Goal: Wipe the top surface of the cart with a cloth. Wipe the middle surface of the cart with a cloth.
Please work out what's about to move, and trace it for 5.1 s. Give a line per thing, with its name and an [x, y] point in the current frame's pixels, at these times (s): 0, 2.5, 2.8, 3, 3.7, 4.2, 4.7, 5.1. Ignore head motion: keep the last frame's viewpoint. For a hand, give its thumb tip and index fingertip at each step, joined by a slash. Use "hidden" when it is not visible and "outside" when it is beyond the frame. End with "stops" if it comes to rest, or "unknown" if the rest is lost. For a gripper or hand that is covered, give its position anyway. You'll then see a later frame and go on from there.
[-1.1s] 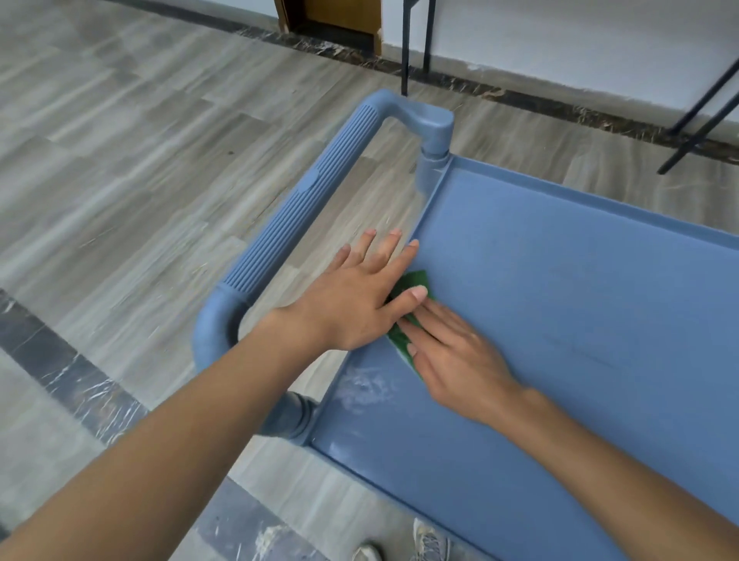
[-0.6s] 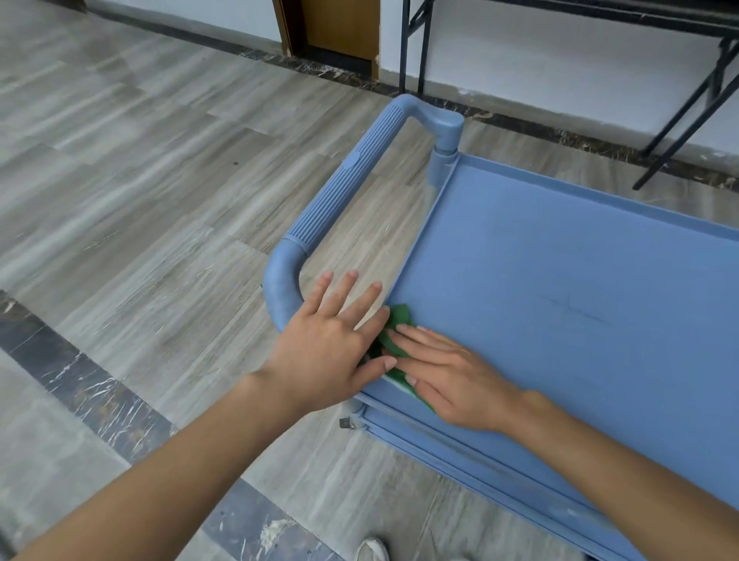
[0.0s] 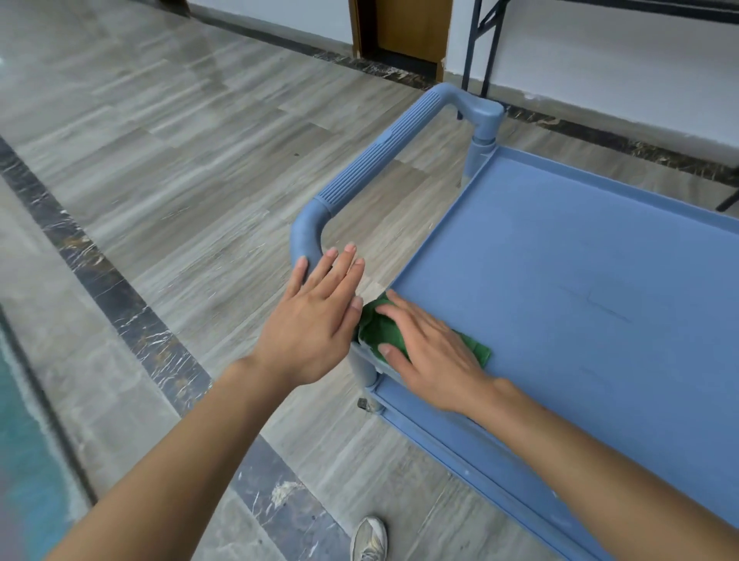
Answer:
green cloth: [406, 335] hidden outside outside outside [692, 560] [702, 558] outside

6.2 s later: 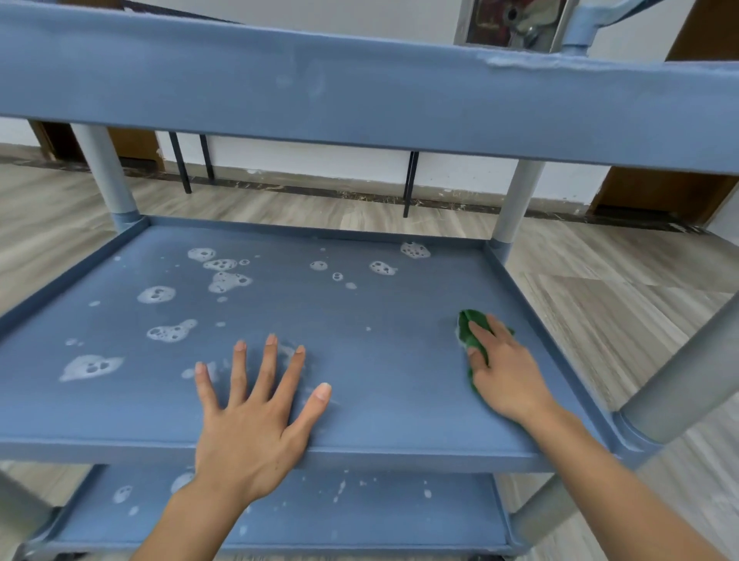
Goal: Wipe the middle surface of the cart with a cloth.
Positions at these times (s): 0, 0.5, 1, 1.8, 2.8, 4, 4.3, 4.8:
green cloth: [479, 341] [464, 280] [401, 248] [175, 290] [471, 289] [179, 293] [384, 265] [439, 294]
left hand: [313, 398]/[297, 343] [334, 383]/[315, 370] [333, 380]/[310, 362] [327, 398]/[307, 380] [323, 385]/[310, 366] [147, 341]/[171, 318] [254, 354]/[265, 340] [267, 366]/[261, 359]
right hand: [475, 351]/[472, 322] [462, 280]/[465, 272] [399, 249]/[397, 238] [176, 294]/[160, 278] [457, 268]/[456, 261] [176, 279]/[174, 275] [384, 252]/[374, 243] [444, 284]/[436, 271]

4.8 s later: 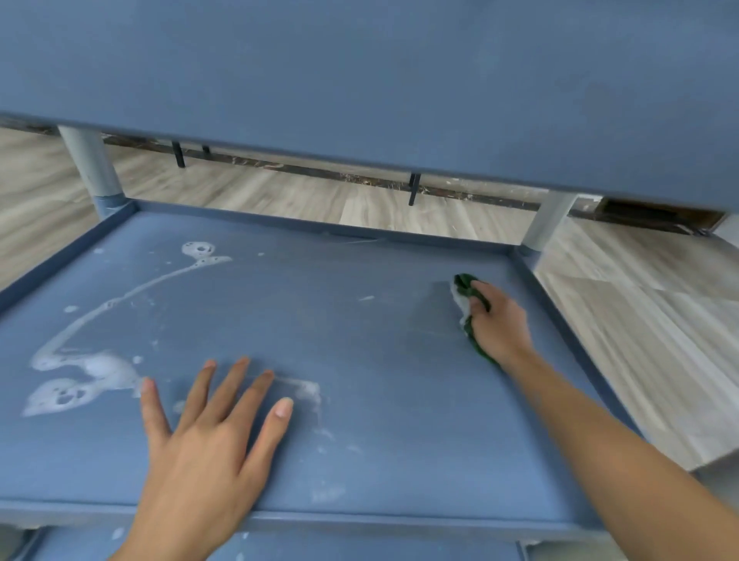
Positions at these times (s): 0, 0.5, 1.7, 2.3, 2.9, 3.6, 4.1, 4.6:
green cloth: [471, 310] [234, 313] [391, 354] [509, 291] [250, 301] [517, 274] [401, 235] [237, 226]
left hand: [284, 410]/[272, 389] [191, 404]/[207, 370] [213, 387]/[238, 355] [277, 395]/[286, 367] [292, 409]/[298, 389] [291, 399]/[294, 387] [201, 390]/[201, 393] [141, 403]/[137, 400]
right hand: [478, 299]/[468, 283] [235, 307]/[235, 287] [382, 349]/[382, 307] [508, 290]/[528, 272] [259, 333]/[250, 291] [513, 291]/[514, 266] [389, 243]/[398, 223] [221, 237]/[231, 220]

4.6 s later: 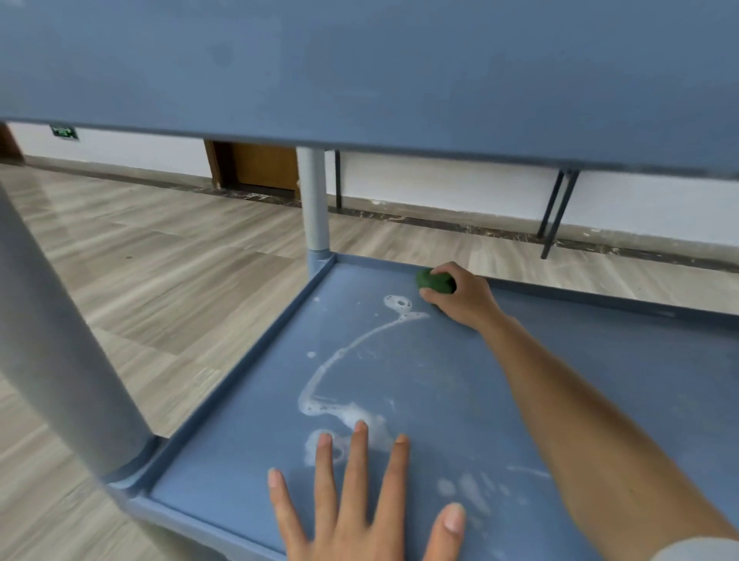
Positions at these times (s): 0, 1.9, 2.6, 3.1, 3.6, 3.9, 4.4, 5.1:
green cloth: [440, 283] [702, 453] [582, 558] [261, 441] [254, 410] [585, 415] [458, 430] [196, 382]
right hand: [425, 293]/[431, 277] [712, 432]/[692, 414] [593, 550]/[597, 521] [260, 441]/[284, 411] [286, 387]/[234, 380] [604, 393]/[593, 360] [466, 428]/[474, 401] [202, 377]/[209, 354]

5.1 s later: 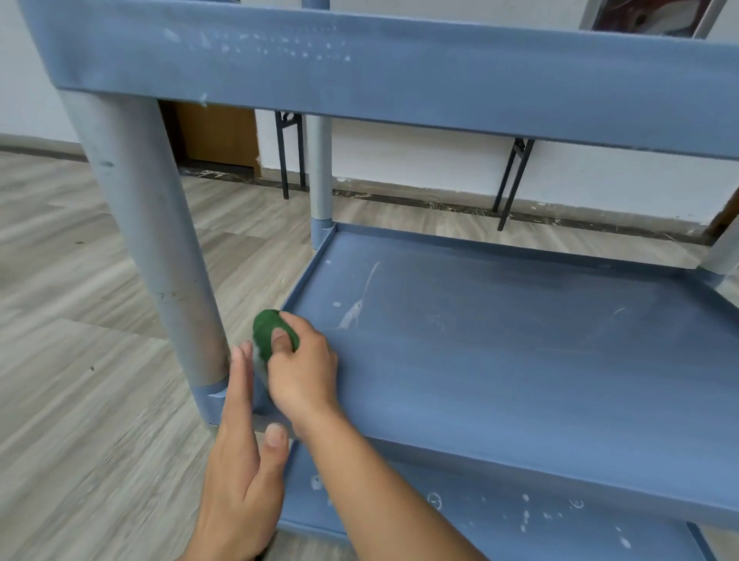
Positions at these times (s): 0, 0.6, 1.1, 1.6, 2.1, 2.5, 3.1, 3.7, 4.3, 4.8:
green cloth: [273, 338] [449, 320] [711, 321] [601, 319] [489, 308] [417, 258] [339, 248] [337, 295] [266, 363] [218, 443]
left hand: [272, 413]/[240, 345] [339, 400]/[330, 385] unknown
right hand: [281, 333]/[277, 315] [464, 302]/[435, 294] [711, 306]/[717, 298] [599, 304]/[590, 293] [495, 307]/[500, 298] [419, 256]/[425, 250] [334, 236]/[327, 231] [329, 288]/[322, 283] [253, 369]/[254, 348] [206, 453]/[201, 423]

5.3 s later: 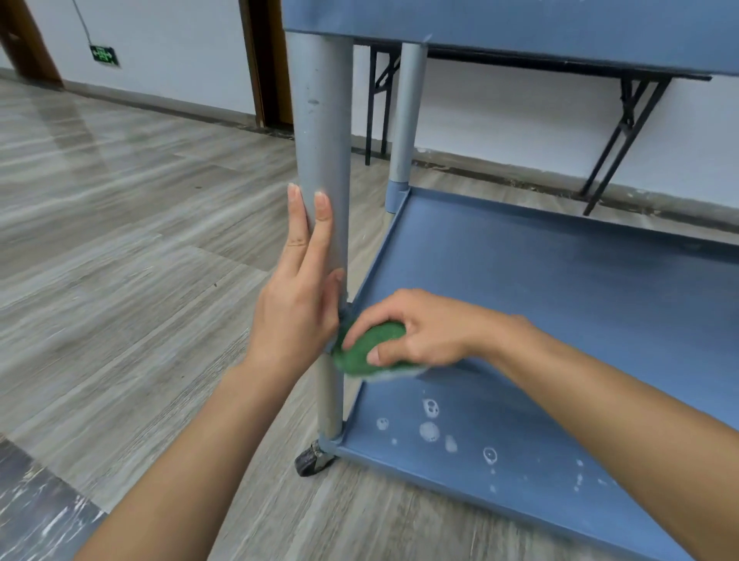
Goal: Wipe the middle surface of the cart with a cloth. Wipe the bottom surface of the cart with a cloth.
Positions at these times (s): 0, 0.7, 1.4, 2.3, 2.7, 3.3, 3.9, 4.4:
green cloth: [374, 348] [548, 480] [685, 505] [738, 527] [691, 541] outside outside [687, 507]
left hand: [335, 275]/[321, 197] [505, 458]/[522, 462] [646, 474]/[648, 464] outside [698, 515]/[698, 481] outside [571, 502]/[554, 465] [507, 491]/[475, 451]
right hand: [366, 357]/[340, 342] [560, 454]/[528, 456] [735, 483]/[685, 474] outside/[694, 549] outside outside/[703, 524] [728, 492]/outside [664, 467]/[672, 494]

